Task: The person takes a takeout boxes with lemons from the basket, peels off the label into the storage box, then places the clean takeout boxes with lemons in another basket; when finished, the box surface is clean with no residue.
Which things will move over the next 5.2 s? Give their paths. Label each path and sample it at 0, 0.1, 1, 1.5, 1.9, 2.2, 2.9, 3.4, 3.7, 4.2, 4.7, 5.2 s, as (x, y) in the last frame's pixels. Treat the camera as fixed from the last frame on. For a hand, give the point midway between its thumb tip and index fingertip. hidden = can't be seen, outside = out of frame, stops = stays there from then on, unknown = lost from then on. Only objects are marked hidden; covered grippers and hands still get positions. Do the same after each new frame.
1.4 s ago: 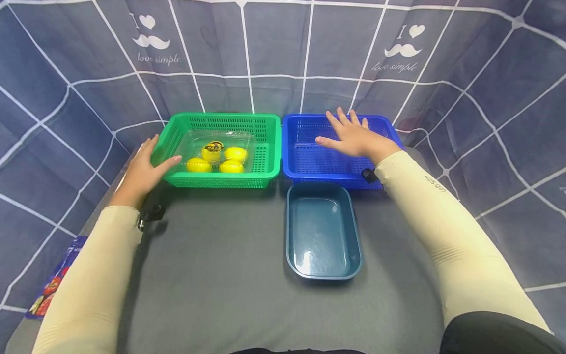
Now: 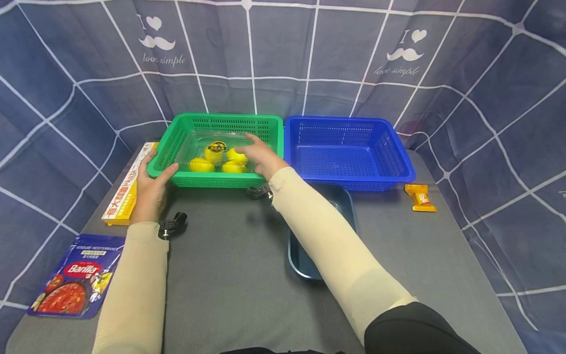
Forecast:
clear plastic box of lemons: (217, 153) (216, 154) (218, 149) (213, 140) (211, 137) (208, 139) (207, 161) (212, 187) (214, 201) (221, 222) stops
round black and gold label sticker: (217, 147) (217, 147) (220, 140) (217, 130) (215, 127) (213, 129) (210, 150) (213, 175) (214, 187) (220, 207) (224, 210) (224, 214)
right hand: (236, 139) (237, 141) (241, 138) (241, 128) (242, 123) (243, 125) (244, 146) (249, 167) (251, 181) (254, 199) (256, 203) (253, 206)

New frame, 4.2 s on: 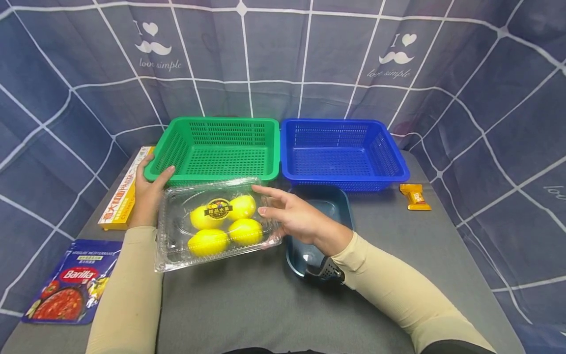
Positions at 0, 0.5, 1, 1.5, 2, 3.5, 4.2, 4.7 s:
left hand: (156, 161) (156, 160) (157, 160) (157, 160) (157, 161) (170, 181) (187, 208) (189, 208)

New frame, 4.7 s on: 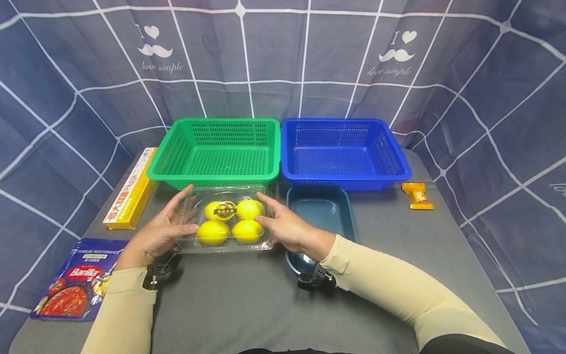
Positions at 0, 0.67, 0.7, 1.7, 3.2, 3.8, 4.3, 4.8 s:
right hand: (253, 207) (253, 207) (253, 207) (260, 190) (225, 209) (223, 210) (221, 205) (225, 205)

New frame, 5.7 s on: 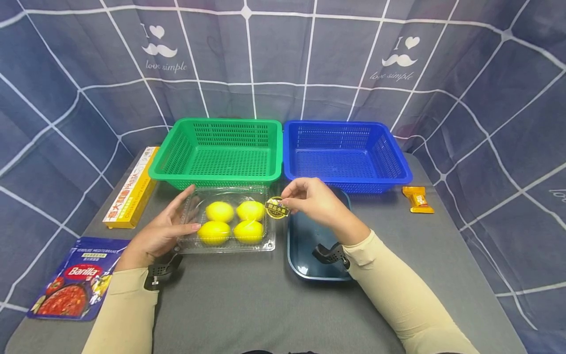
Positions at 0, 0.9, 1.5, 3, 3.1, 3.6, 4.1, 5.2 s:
round black and gold label sticker: (277, 207) (318, 234) stops
right hand: (280, 202) (320, 228) (323, 224) (369, 179) (371, 181) (380, 182) stops

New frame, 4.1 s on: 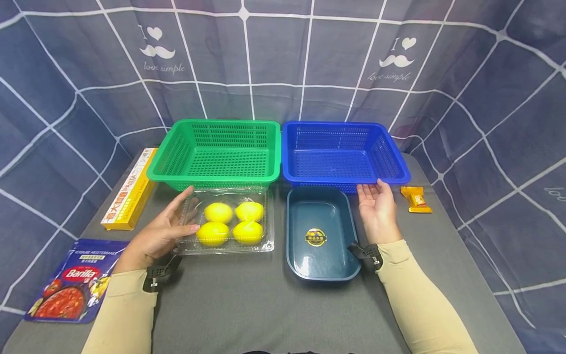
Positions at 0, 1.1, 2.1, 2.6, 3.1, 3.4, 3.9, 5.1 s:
clear plastic box of lemons: (225, 219) (224, 223) (236, 215) (250, 198) (264, 180) (276, 164) (305, 150) (339, 151)
left hand: (189, 209) (186, 208) (192, 198) (207, 179) (221, 159) (235, 143) (272, 128) (314, 132)

